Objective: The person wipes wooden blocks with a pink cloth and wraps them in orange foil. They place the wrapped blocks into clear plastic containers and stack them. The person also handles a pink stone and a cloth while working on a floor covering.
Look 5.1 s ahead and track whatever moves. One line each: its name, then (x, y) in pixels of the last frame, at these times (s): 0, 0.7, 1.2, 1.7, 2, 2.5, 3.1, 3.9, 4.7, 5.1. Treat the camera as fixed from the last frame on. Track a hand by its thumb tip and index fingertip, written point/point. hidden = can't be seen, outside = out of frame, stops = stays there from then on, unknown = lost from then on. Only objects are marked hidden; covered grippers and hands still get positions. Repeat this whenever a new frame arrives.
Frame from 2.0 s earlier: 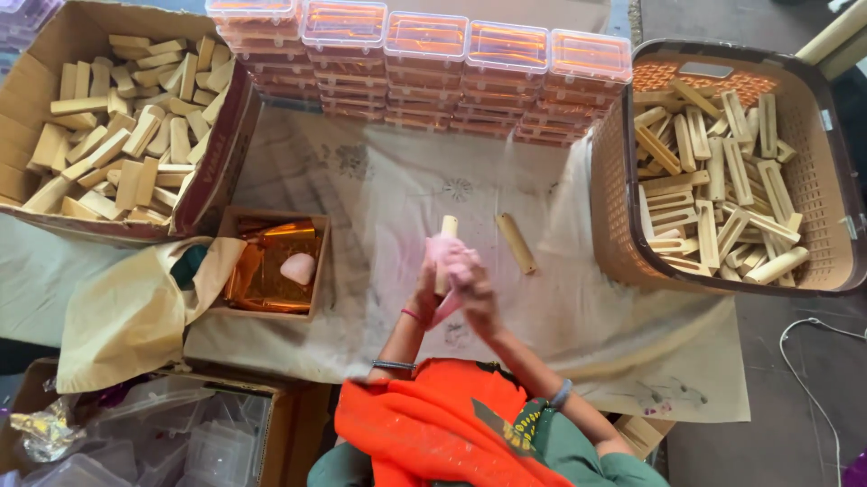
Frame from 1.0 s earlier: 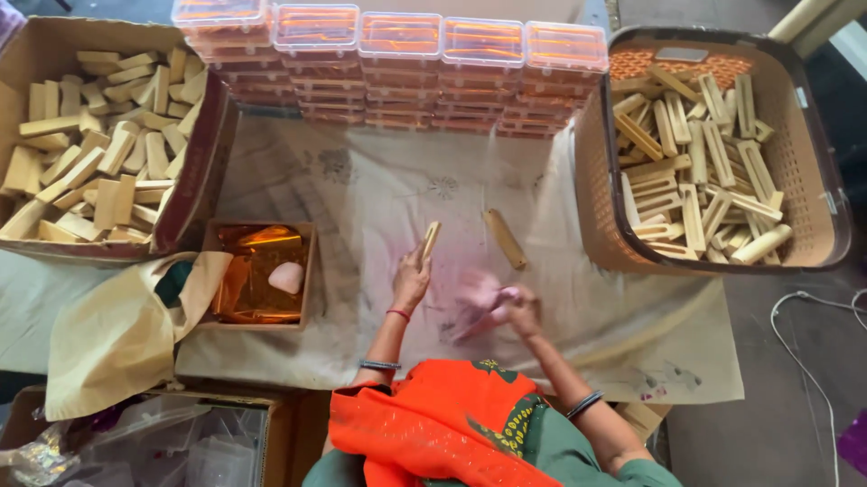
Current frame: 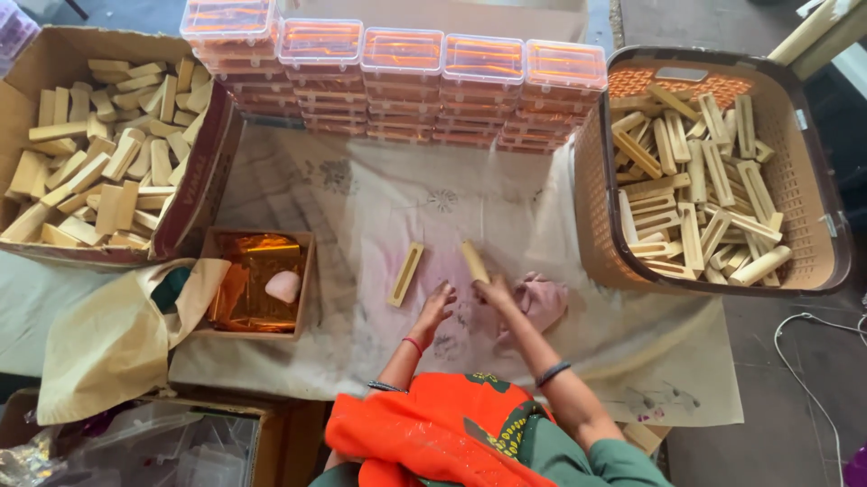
pink cloth: (542, 300) (524, 302) (518, 266) (444, 231) (431, 273) (469, 239) (448, 277) (457, 259) (451, 312) (466, 250)
grooved wooden block: (475, 265) (443, 283) (444, 283) (445, 282) (440, 252) (457, 276) (443, 251) (443, 285) (435, 262) (446, 271)
left hand: (451, 287)/(449, 280) (434, 270)/(458, 278) (439, 269)/(457, 275) (432, 256)/(451, 245) (408, 255)/(448, 252) (454, 261)/(468, 273) (439, 263)/(451, 271) (434, 261)/(453, 280) (424, 253)/(442, 271) (437, 260)/(460, 267)
right hand: (472, 281)/(474, 285) (516, 293)/(523, 280) (520, 264)/(521, 256) (447, 242)/(447, 225) (429, 290)/(425, 269) (467, 237)/(460, 240) (460, 277)/(457, 266) (457, 288)/(449, 267) (451, 332)/(445, 319) (460, 253)/(465, 241)

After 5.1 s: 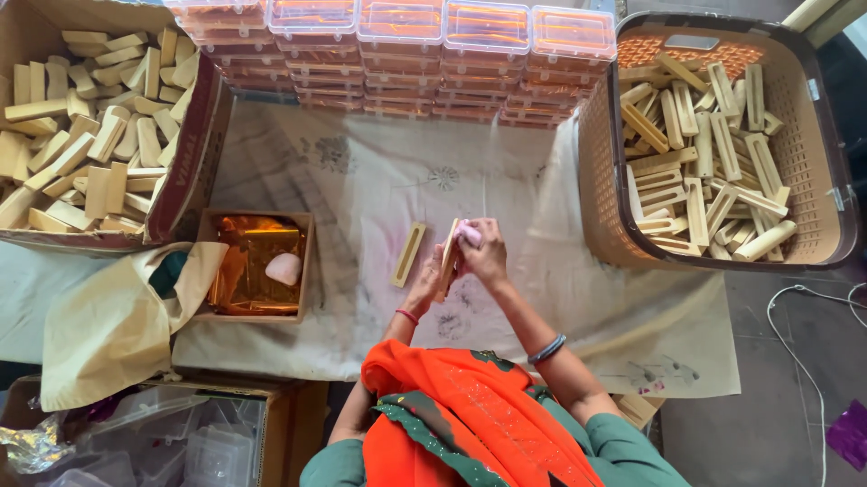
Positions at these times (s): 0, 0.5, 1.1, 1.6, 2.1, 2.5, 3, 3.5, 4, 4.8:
pink cloth: (469, 234) (465, 262) (460, 262) (483, 231) (446, 284) (463, 291) (456, 242) (443, 267) (522, 236) (510, 221)
grooved wooden block: (448, 257) (448, 253) (447, 254) (469, 286) (443, 251) (441, 266) (461, 290) (470, 235) (461, 243) (484, 253)
left hand: (438, 244)/(461, 250) (448, 256)/(447, 236) (422, 241)/(449, 242) (469, 266)/(477, 273) (432, 251)/(446, 253) (436, 247)/(447, 264) (444, 257)/(467, 247) (438, 241)/(469, 236) (447, 239)/(464, 241) (478, 267)/(477, 264)
right hand: (461, 236)/(466, 225) (458, 244)/(455, 244) (457, 267)/(464, 262) (478, 222)/(473, 227) (446, 290)/(446, 266) (477, 254)/(475, 247) (459, 237)/(466, 217) (450, 276)/(454, 251) (527, 241)/(530, 228) (512, 215)/(515, 216)

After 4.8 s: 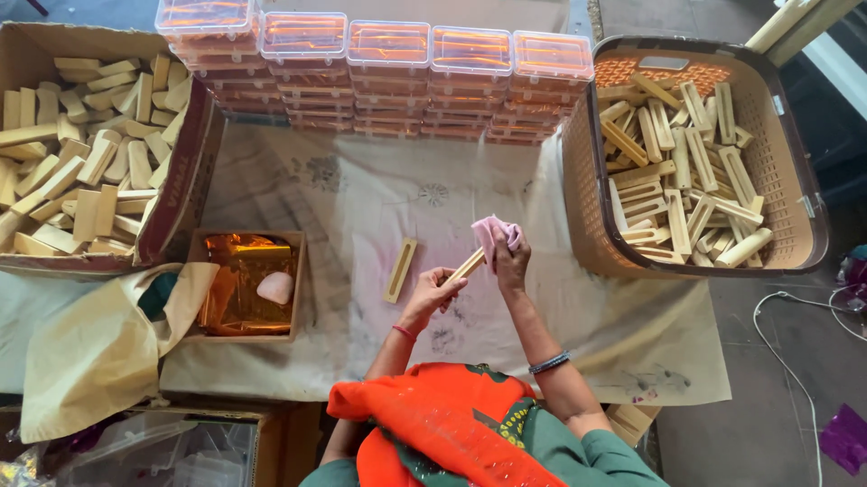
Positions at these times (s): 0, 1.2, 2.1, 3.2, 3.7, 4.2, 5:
pink cloth: (494, 234) (531, 270) (446, 253) (391, 300) (560, 310) (572, 312) (572, 312)
grooved wooden block: (400, 269) (400, 269) (405, 274) (408, 273) (419, 277) (465, 289) (438, 273)
grooved wooden block: (467, 265) (460, 273) (458, 274) (458, 274) (458, 274) (458, 274) (448, 274)
left hand: (464, 280)/(463, 277) (455, 289)/(451, 279) (390, 301)/(387, 291) (395, 304)/(387, 298) (399, 295)/(407, 300) (432, 298)/(440, 303) (432, 282)/(430, 274)
right hand: (496, 228)/(498, 229) (543, 268)/(545, 258) (456, 270)/(443, 258) (403, 311)/(392, 296) (546, 304)/(558, 280) (476, 301)/(464, 282) (450, 289)/(446, 269)

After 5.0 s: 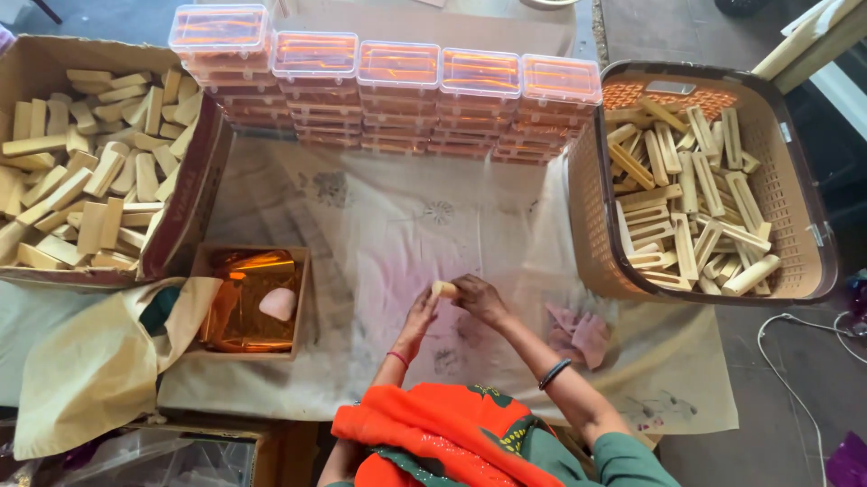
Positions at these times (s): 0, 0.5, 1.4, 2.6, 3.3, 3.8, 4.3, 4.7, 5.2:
grooved wooden block: (443, 289) (455, 285) (443, 294) (440, 282) (447, 289) (467, 262) (472, 253) (462, 254) (487, 256)
grooved wooden block: (454, 294) (464, 294) (462, 300) (453, 296) (450, 297) (466, 266) (471, 256) (461, 258) (485, 259)
left hand: (436, 296)/(434, 288) (449, 282)/(458, 272) (450, 301)/(442, 269) (447, 288)/(444, 275) (427, 273)/(435, 274) (391, 287)/(397, 285) (373, 315)/(380, 313) (351, 333)/(359, 328) (267, 333)/(269, 325)
right hand: (454, 304)/(451, 284) (449, 296)/(454, 278) (445, 304)/(446, 284) (450, 305)/(448, 285) (452, 308)/(450, 295) (467, 283)/(473, 268) (476, 269)/(482, 252) (470, 277)/(480, 245) (448, 316)/(450, 295)

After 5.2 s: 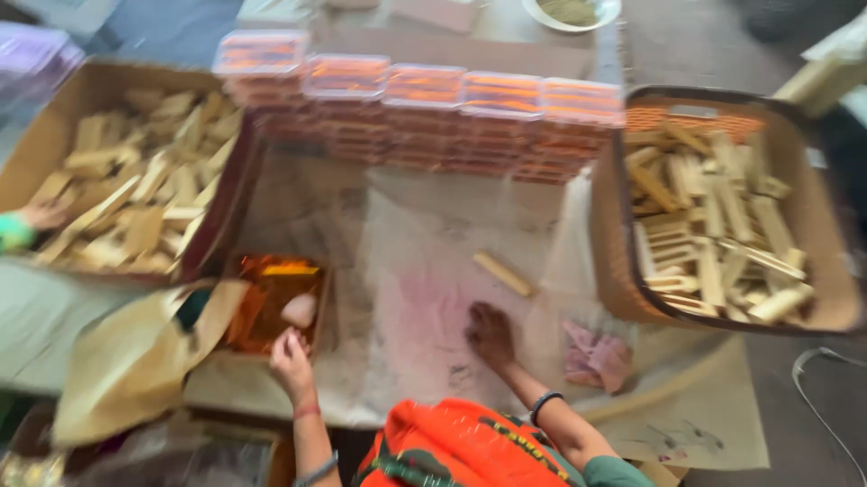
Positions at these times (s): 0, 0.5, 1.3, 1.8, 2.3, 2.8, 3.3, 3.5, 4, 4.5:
pink stone: (298, 310) (298, 310) (298, 310) (298, 310) (298, 310) (298, 310) (298, 291) (298, 285) (298, 272) (317, 280)
orange and silver foil sheet: (275, 300) (275, 300) (275, 300) (270, 294) (264, 292) (277, 287) (265, 273) (267, 273) (266, 282) (257, 280)
left hand: (293, 336)/(295, 328) (266, 323)/(265, 319) (323, 268)/(303, 272) (318, 268)/(316, 277) (314, 270)/(319, 272) (310, 272)/(314, 278) (294, 293)/(297, 291) (293, 293)/(296, 292) (292, 293)/(300, 294) (282, 297)/(285, 299)
right hand: (468, 331)/(471, 309) (480, 331)/(482, 313) (477, 327)/(480, 310) (477, 326)/(479, 309) (475, 324)/(478, 307) (431, 306)/(432, 292) (309, 309)/(295, 298) (316, 312)/(298, 298) (295, 278)/(286, 258) (323, 279)/(308, 255)

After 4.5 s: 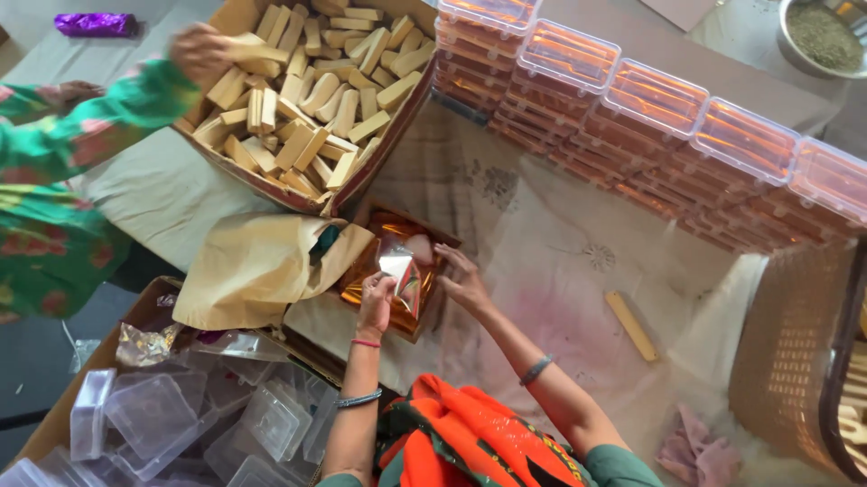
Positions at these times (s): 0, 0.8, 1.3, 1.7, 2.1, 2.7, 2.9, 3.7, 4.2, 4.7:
orange and silver foil sheet: (398, 275) (557, 375) (553, 364) (541, 367) (559, 356) (549, 338) (549, 335) (599, 380) (600, 382) (553, 345)
left hand: (393, 278)/(395, 281) (578, 349)/(583, 353) (565, 334)/(577, 330) (559, 342)/(571, 357) (572, 323)/(598, 343) (579, 312)/(592, 319) (568, 312)/(587, 319) (567, 343)/(567, 348) (570, 346)/(564, 348) (544, 301)/(535, 300)
right hand: (441, 277)/(435, 248) (628, 377)/(586, 350) (592, 384)/(550, 366) (590, 375)/(563, 344) (613, 388)/(571, 362) (560, 359)/(535, 359) (558, 349)/(544, 349) (638, 397)/(647, 387) (640, 404)/(647, 393) (587, 344)/(584, 345)

